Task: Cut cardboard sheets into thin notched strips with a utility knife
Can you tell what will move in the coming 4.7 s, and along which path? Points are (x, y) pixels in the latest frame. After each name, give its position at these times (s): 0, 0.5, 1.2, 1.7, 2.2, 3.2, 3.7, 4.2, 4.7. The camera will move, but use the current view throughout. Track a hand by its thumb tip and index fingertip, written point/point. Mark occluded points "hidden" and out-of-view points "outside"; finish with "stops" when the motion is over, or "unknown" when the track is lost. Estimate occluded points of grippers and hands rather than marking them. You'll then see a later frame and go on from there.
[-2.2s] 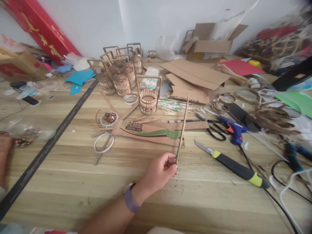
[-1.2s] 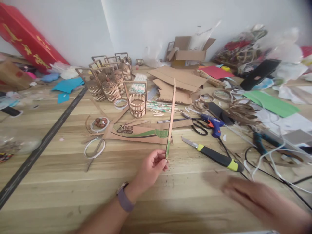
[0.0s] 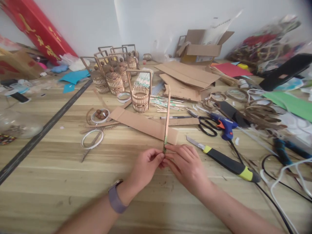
thin cardboard strip with green end: (168, 120) (163, 127) (165, 127) (163, 123) (168, 127) (177, 131) (178, 132) (177, 131) (174, 131)
black and yellow utility knife: (224, 161) (224, 161) (224, 161) (205, 150) (177, 154) (172, 160) (172, 162) (174, 162) (175, 162)
left hand: (166, 153)/(165, 160) (164, 158)/(167, 161) (166, 155)/(165, 159) (156, 146)/(154, 152) (158, 147)/(158, 156) (159, 151)/(158, 162) (160, 153)/(158, 165) (162, 156)/(161, 167) (164, 156)/(161, 167)
right hand: (166, 157)/(164, 158) (170, 156)/(169, 159) (169, 157)/(165, 153) (200, 150)/(200, 148) (177, 157)/(168, 143) (175, 165)/(162, 149) (177, 167)/(163, 152) (177, 166)/(161, 150) (177, 167)/(162, 150)

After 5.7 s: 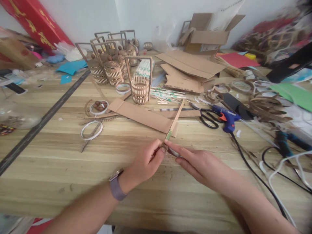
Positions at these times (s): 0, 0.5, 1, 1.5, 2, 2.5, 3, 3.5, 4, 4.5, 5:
thin cardboard strip with green end: (175, 121) (174, 120) (174, 121) (174, 121) (173, 120) (173, 120) (176, 122) (167, 123) (173, 124) (175, 122) (168, 124)
black and yellow utility knife: (175, 153) (173, 151) (174, 152) (175, 152) (174, 151) (222, 198) (188, 155) (192, 159) stops
left hand: (164, 148)/(161, 156) (164, 146)/(162, 155) (164, 147)/(161, 155) (165, 148)/(161, 156) (164, 147)/(161, 156) (162, 144)/(160, 155) (165, 148)/(165, 155) (170, 155)/(172, 161) (168, 157)/(172, 163) (168, 152)/(167, 159) (169, 154)/(171, 159)
right hand: (178, 158)/(163, 141) (175, 156)/(161, 142) (176, 158)/(163, 140) (177, 158)/(164, 141) (176, 155)/(161, 142) (176, 154)/(162, 140) (171, 154)/(170, 143) (176, 153)/(175, 157) (176, 153)/(176, 157) (174, 152)/(172, 154) (177, 151)/(176, 156)

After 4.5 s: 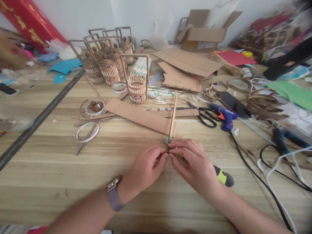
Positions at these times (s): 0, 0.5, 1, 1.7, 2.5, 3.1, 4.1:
thin cardboard strip with green end: (173, 122) (166, 125) (164, 125) (167, 119) (166, 140) (197, 127) (163, 128)
left hand: (166, 153)/(166, 161) (167, 156)/(170, 161) (167, 156)/(171, 161) (167, 154)/(167, 159) (145, 139)/(138, 151) (180, 165)/(180, 166) (174, 156)/(164, 156)
right hand: (172, 153)/(171, 155) (175, 153)/(175, 158) (173, 153)/(172, 156) (173, 153)/(168, 154) (177, 144)/(175, 130) (196, 129)/(194, 128) (171, 161)/(168, 164)

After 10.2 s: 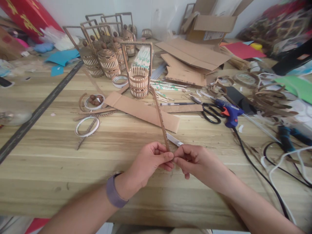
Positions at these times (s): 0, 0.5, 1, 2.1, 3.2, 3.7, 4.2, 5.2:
thin cardboard strip with green end: (162, 122) (162, 122) (162, 122) (161, 121) (181, 122) (179, 122) (179, 122) (176, 122)
left hand: (180, 153)/(166, 154) (181, 154)/(167, 154) (180, 153)/(166, 154) (179, 151)/(167, 153) (180, 158)/(178, 158) (177, 160)/(174, 159) (174, 160)/(175, 162) (170, 157)/(172, 160)
right hand: (174, 161)/(175, 165) (173, 161)/(176, 164) (171, 161)/(176, 163) (172, 161)/(175, 163) (178, 152)/(180, 156) (179, 153)/(179, 157) (178, 153)/(178, 159) (177, 156)/(173, 156)

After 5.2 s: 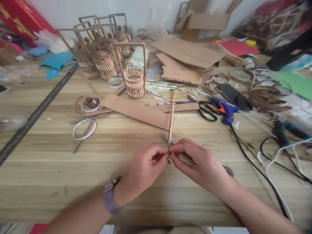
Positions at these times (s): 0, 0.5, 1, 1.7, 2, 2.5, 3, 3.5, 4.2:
thin cardboard strip with green end: (172, 121) (171, 121) (167, 121) (167, 122) (165, 122) (168, 121) (168, 120) (169, 118) (168, 118)
left hand: (167, 156)/(169, 159) (165, 156)/(168, 159) (167, 154)/(168, 159) (167, 158)/(170, 164) (171, 157)/(171, 156) (170, 152)/(172, 162) (173, 152)/(175, 158) (172, 151)/(179, 153) (174, 149)/(176, 151)
right hand: (173, 155)/(169, 156) (173, 152)/(171, 156) (173, 151)/(171, 154) (177, 150)/(176, 153) (176, 153)/(174, 156) (171, 153)/(168, 157) (173, 152)/(172, 156) (173, 151)/(170, 157) (172, 150)/(169, 152)

